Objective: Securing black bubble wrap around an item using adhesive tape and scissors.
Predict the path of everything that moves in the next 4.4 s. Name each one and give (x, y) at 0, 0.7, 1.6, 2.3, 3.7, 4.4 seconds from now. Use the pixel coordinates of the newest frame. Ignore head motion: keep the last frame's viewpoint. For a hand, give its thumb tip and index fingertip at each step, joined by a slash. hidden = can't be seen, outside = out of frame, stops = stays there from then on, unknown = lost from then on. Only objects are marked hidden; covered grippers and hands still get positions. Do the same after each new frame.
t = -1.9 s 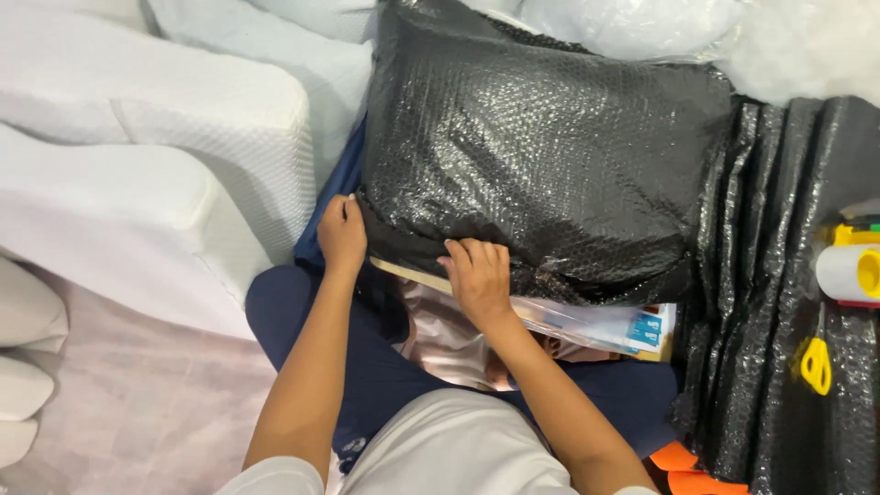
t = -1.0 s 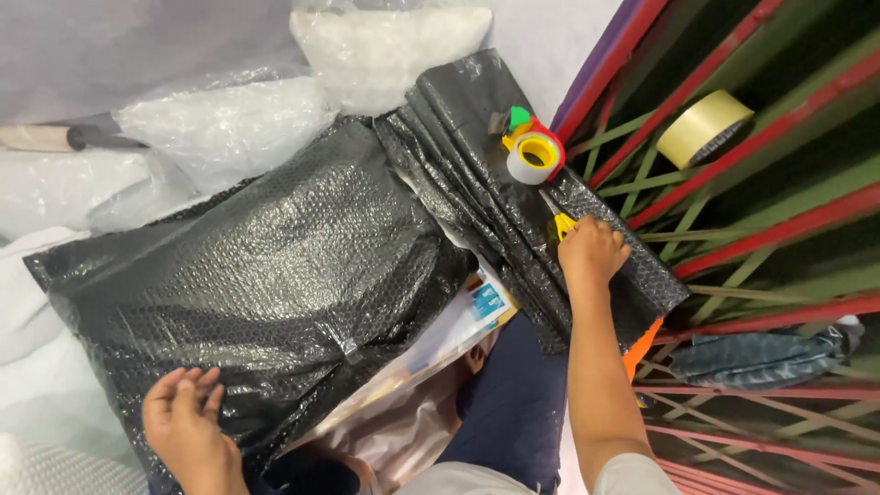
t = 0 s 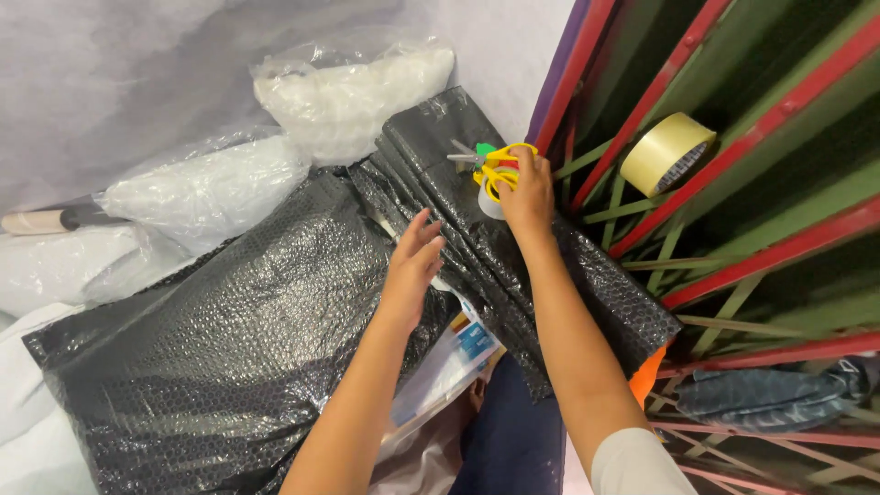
yellow-handled scissors: (492, 162) (500, 165) (338, 380) (288, 408) stops
red, yellow and green tape dispenser: (496, 186) (486, 201) (313, 472) (301, 493) outside outside
left hand: (440, 240)/(426, 212) (441, 232)/(426, 217) (279, 461)/(279, 435) (265, 484)/(263, 460) outside/(273, 491) outside/(260, 469)
right hand: (499, 186)/(512, 155) (509, 196)/(526, 164) (312, 416)/(329, 380) (295, 443)/(297, 388) (302, 436)/(310, 392) (296, 442)/(305, 398)

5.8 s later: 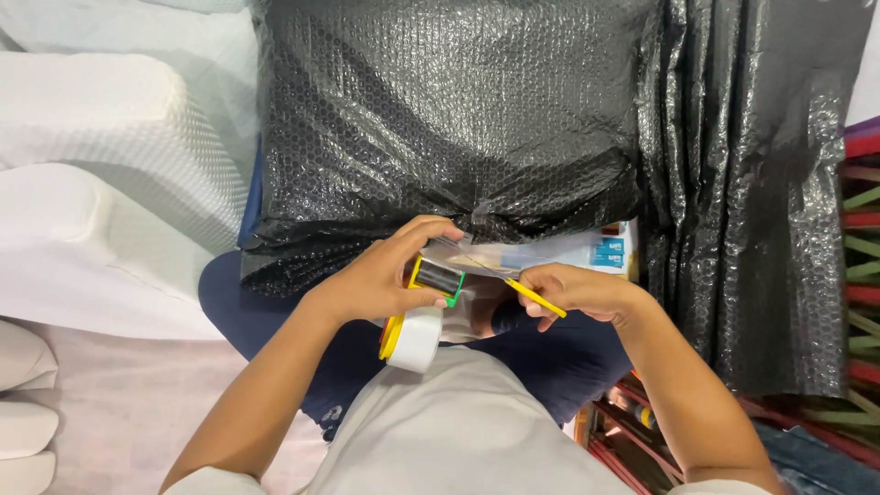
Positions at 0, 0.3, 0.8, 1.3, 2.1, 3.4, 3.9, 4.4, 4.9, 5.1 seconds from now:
yellow-handled scissors: (516, 285) (510, 279) (507, 275) (506, 271) (506, 275) (499, 275) (498, 276) (505, 264) (593, 267) (704, 263)
red, yellow and green tape dispenser: (418, 319) (412, 324) (410, 326) (407, 326) (407, 326) (409, 332) (410, 330) (445, 291) (583, 246) (733, 235)
piece of clear tape: hidden hidden hidden hidden hidden hidden hidden (467, 198) (571, 147) (746, 119)
left hand: (443, 302)/(457, 236) (437, 310)/(459, 244) (437, 311)/(459, 245) (435, 311)/(458, 245) (435, 314)/(458, 245) (438, 320)/(464, 254) (438, 319)/(464, 252) (461, 279)/(463, 195) (595, 236)/(560, 143) (741, 226)/(734, 120)
right hand: (527, 307)/(530, 307) (521, 303)/(526, 299) (522, 295)/(519, 291) (521, 287)/(520, 288) (512, 296)/(522, 292) (510, 295)/(512, 293) (509, 292)/(517, 294) (512, 294)/(518, 250) (570, 286)/(623, 275) (679, 266)/(739, 278)

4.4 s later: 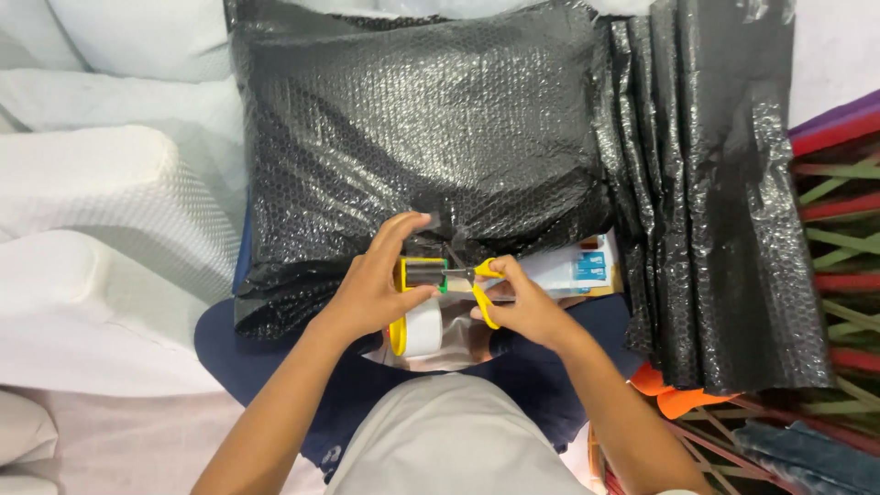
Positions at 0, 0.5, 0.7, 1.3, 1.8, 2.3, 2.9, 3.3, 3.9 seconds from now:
yellow-handled scissors: (478, 282) (557, 275) (656, 261) (766, 211) (722, 265) (725, 246) (725, 246) (725, 246) hidden
red, yellow and green tape dispenser: (419, 308) (542, 256) (671, 232) (796, 211) (754, 187) stops
black bubble-wrapped package: (419, 144) (419, 144) (419, 144) (419, 144) (419, 144) (419, 144) (419, 144) (419, 144) (394, 155)
piece of clear tape: (432, 221) (517, 168) (660, 132) (686, 149) (642, 212) (542, 274) (408, 316) (323, 296) hidden
left hand: (434, 296)/(427, 219) (551, 245)/(507, 165) (675, 223)/(651, 133) (686, 211)/(682, 146) (625, 230)/(639, 208) (503, 275)/(527, 267) (370, 306)/(408, 304) (260, 342)/(273, 310) (239, 351)/(201, 322)
right hand: (487, 309)/(489, 268) (538, 295)/(584, 280) (633, 266)/(687, 272) (752, 225)/(794, 224) (726, 284)/(731, 279) (552, 289)/(562, 255) (408, 314)/(409, 314) (333, 283)/(342, 286) (295, 323)/(271, 304)

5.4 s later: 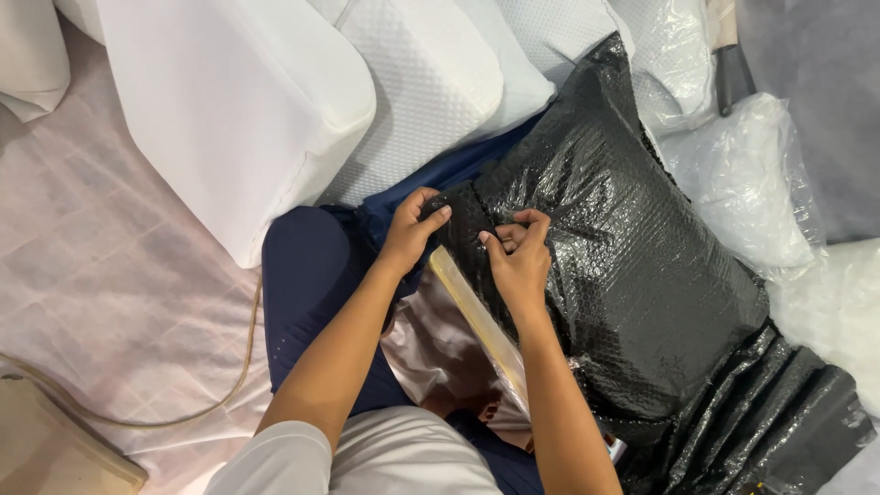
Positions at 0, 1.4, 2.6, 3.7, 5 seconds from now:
piece of clear tape: (492, 241) (483, 164) (480, 177) (482, 179) (488, 189)
left hand: (450, 210)/(447, 205) (469, 193)/(461, 198) (471, 195)/(462, 201) (472, 195)/(462, 201) (481, 197)/(459, 193)
right hand: (489, 234)/(521, 218) (492, 181)/(495, 150) (489, 175)/(489, 174) (488, 174)/(493, 184) (492, 189)/(493, 158)

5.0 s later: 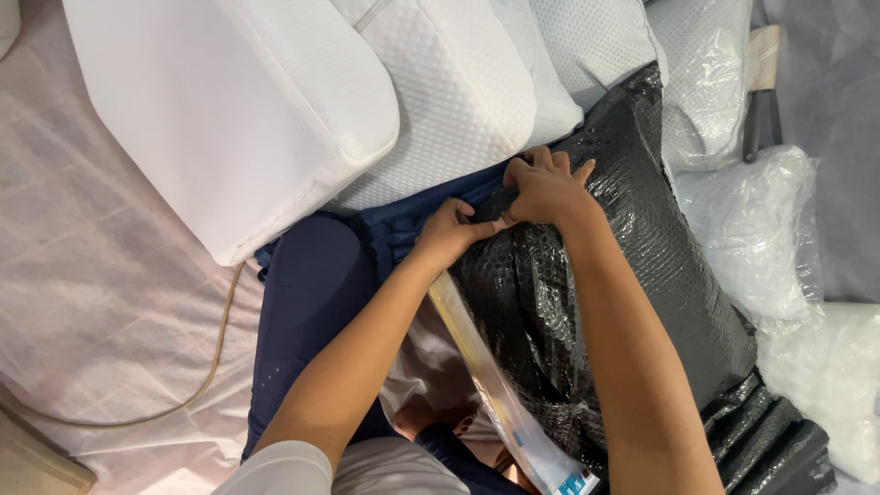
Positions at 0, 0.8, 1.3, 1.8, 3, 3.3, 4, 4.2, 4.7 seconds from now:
black bubble-wrapped package: (612, 289) (642, 294) (689, 376) (666, 350) (623, 303) (609, 304) stops
piece of clear tape: (503, 219) hidden hidden hidden (482, 218) (487, 211) stops
left hand: (497, 228)/(471, 217) (499, 234)/(473, 219) (508, 260)/(517, 260) (470, 201)/(487, 210) (470, 226)/(471, 217) (475, 215)/(475, 216) (484, 224)/(477, 234) (487, 226)/(478, 237) (485, 222)/(485, 216)
right hand: (508, 220)/(511, 186) (506, 198)/(526, 176) (546, 374)/(554, 373) (553, 363)/(567, 354) (493, 214)/(489, 211) (498, 206)/(496, 202) (501, 213)/(503, 214) (503, 220)/(505, 222) (500, 212)/(502, 212)

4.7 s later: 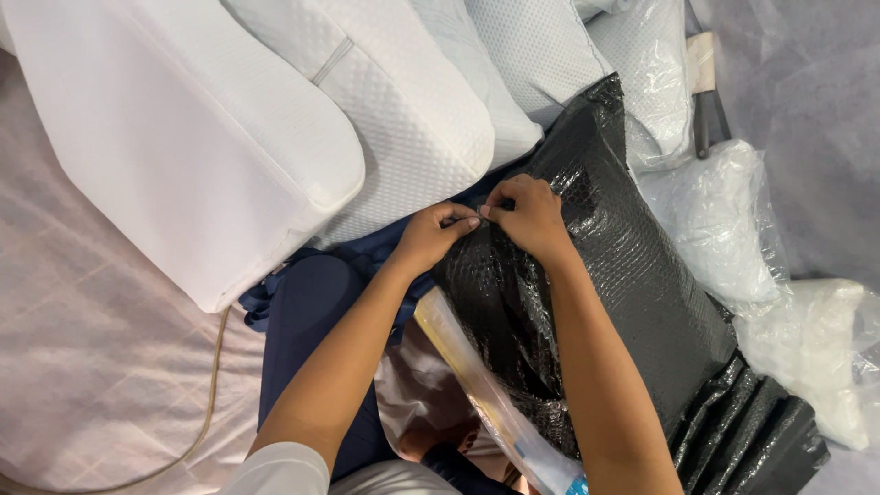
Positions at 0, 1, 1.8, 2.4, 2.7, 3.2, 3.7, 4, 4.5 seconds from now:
black bubble-wrapped package: (598, 289) (592, 283) (601, 284) (601, 277) (594, 281) (586, 271) (581, 311) stops
left hand: (476, 223)/(476, 218) (479, 231)/(468, 236) (488, 225)/(471, 226) (499, 222)/(476, 222) (498, 222)/(474, 222) (484, 220)/(463, 221) (476, 204)/(468, 223) (483, 219)/(494, 203) (489, 382)/(497, 375)
right hand: (489, 212)/(491, 212) (492, 222)/(498, 189) (499, 217)/(502, 185) (500, 205)/(505, 182) (531, 186)/(522, 167) (545, 214)/(529, 181) (564, 415)/(576, 403) (541, 445)/(554, 436) (518, 453)/(539, 435)

